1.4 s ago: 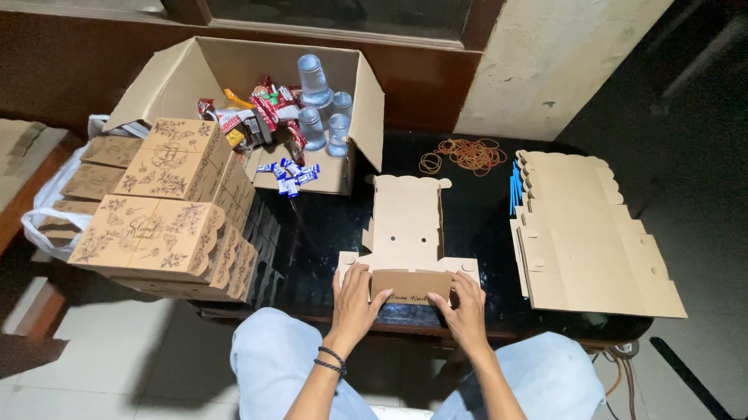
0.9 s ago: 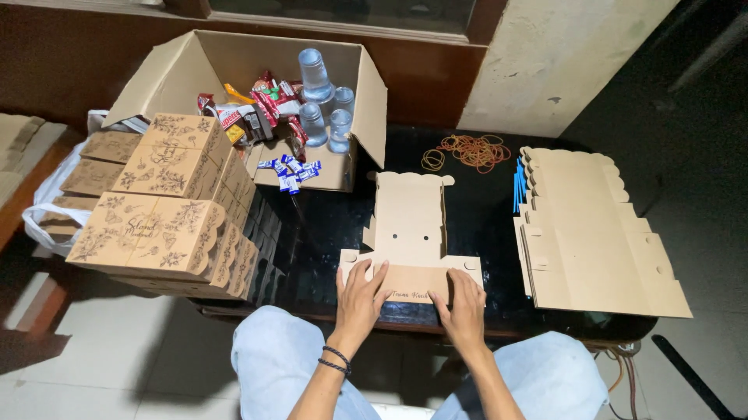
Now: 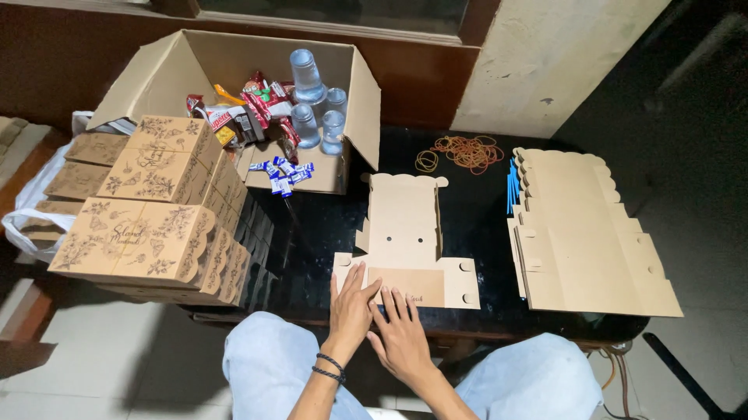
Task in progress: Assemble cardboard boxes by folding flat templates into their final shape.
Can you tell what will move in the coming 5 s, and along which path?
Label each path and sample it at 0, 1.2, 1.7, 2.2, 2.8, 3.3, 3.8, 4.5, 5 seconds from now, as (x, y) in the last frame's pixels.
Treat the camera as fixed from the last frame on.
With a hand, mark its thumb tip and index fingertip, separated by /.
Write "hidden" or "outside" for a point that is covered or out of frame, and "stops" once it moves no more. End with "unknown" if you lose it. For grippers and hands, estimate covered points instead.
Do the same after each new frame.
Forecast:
left hand: (367, 300)/(381, 278) (363, 294)/(378, 275) (383, 290)/(380, 271) (380, 292)/(377, 267) (383, 292)/(377, 267) (382, 291)/(380, 273) (383, 291)/(380, 269) (382, 291)/(379, 269) (392, 295)/(383, 269)
right hand: (367, 332)/(369, 299) (419, 325)/(428, 303) (431, 322)/(444, 301) (387, 265)/(388, 243) (399, 224)/(414, 204) (357, 230)/(357, 210) (407, 217)/(423, 199) (440, 217)/(434, 215) (449, 220)/(457, 222)

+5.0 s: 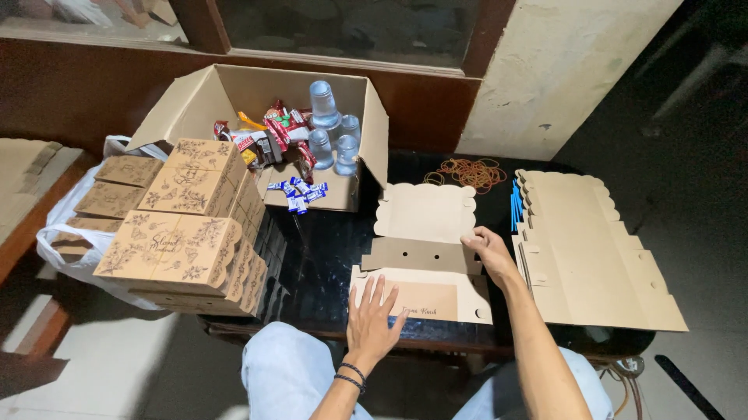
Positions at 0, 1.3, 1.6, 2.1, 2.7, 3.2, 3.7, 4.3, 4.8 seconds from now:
brown cardboard box template with scalloped lid: (422, 255) (421, 307) stops
left hand: (407, 311)/(398, 285) (401, 307)/(380, 276) (402, 308)/(377, 276) (402, 308)/(384, 277) (394, 308)/(381, 280) (399, 311)/(391, 280) (401, 312)/(390, 279) (401, 309)/(385, 278) (404, 310)/(380, 277)
right hand: (461, 238)/(469, 241) (466, 287)/(458, 283) (452, 287)/(462, 271) (447, 284)/(459, 269) (412, 284)/(417, 271) (387, 280)/(391, 267) (384, 279)/(384, 265) (410, 277)/(408, 267) (435, 276)/(433, 268)

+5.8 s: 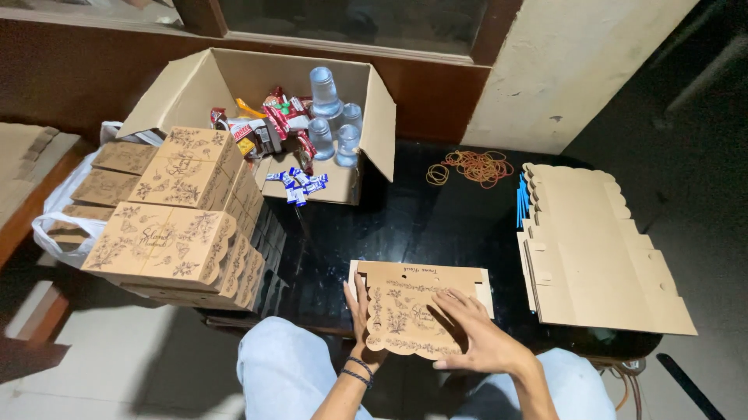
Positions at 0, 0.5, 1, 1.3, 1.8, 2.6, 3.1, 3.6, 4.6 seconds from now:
brown cardboard box template with scalloped lid: (420, 306) (423, 291) (425, 280) (425, 274) stops
left hand: (403, 304)/(378, 273) (410, 308)/(408, 280) (407, 312)/(403, 274) (408, 311)/(395, 322) (412, 307)/(403, 283) stops
right hand: (434, 366)/(431, 297) (456, 303)/(450, 280) (449, 289)/(447, 281) (442, 289)/(440, 276) (441, 292)/(437, 270) (426, 294)/(435, 269) (439, 268)/(455, 248) (439, 254)/(453, 239) (412, 247)/(417, 234)

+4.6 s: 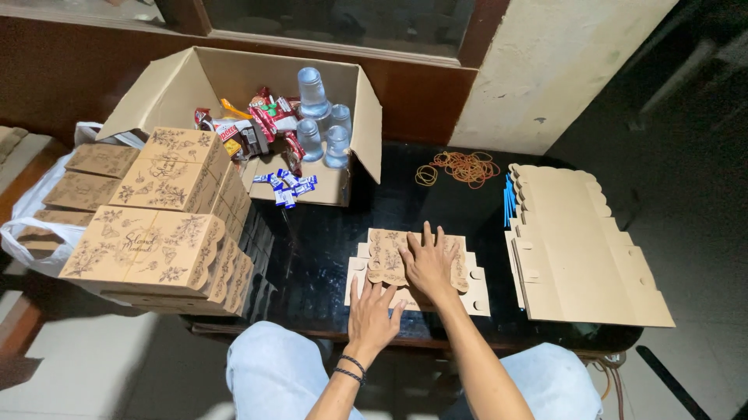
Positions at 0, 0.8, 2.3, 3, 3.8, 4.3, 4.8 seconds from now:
brown cardboard box template with scalloped lid: (417, 271) (418, 271) (419, 272) (419, 272) (421, 273) (429, 265) (423, 252)
left hand: (404, 302)/(398, 281) (394, 310)/(392, 298) (404, 300)/(398, 285) (405, 300)/(400, 282) (406, 307)/(387, 273) (419, 266)/(389, 237) (413, 254)/(384, 233)
right hand: (403, 247)/(408, 235) (369, 246)/(375, 232) (420, 244)/(421, 233) (441, 248)/(445, 236) (456, 293)/(471, 276) (472, 283)/(492, 253) (451, 303)/(458, 279)

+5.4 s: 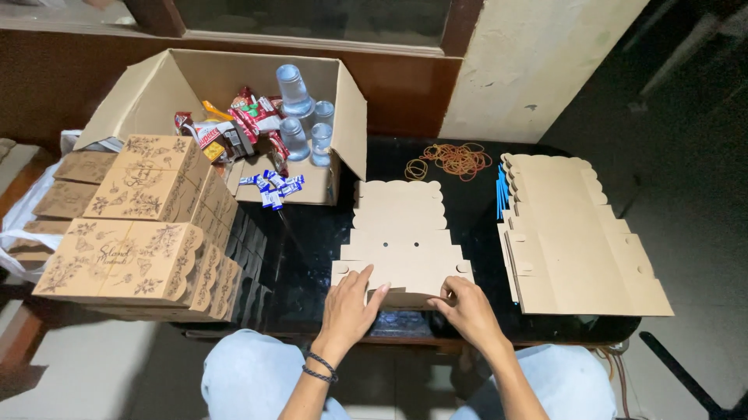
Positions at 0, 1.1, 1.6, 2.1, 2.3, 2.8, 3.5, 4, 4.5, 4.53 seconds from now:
left hand: (386, 288)/(372, 269) (423, 317)/(417, 281) (416, 299)/(414, 282) (417, 304)/(420, 295) (425, 306)/(420, 292) stops
right hand: (431, 305)/(448, 304) (422, 292)/(425, 296) (461, 288)/(472, 307) (441, 293)/(449, 306) (436, 293)/(443, 306) (429, 293)/(433, 304) stops

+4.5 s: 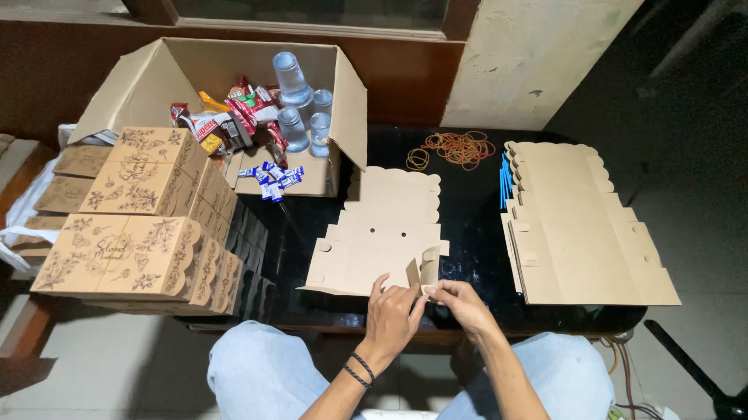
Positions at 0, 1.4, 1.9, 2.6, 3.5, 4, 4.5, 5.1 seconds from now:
left hand: (426, 296)/(420, 288) (421, 295)/(422, 287) (421, 295)/(424, 289) (417, 290)/(416, 291) (416, 291)/(415, 284) (425, 304)/(425, 290) (419, 308)/(424, 299) (313, 263)/(317, 255)
right hand: (426, 288)/(429, 299) (424, 287)/(426, 299) (426, 286)/(429, 299) (419, 288)/(421, 298) (416, 289)/(410, 290) (425, 281)/(425, 301) (434, 289)/(449, 306) (440, 286)/(452, 307)

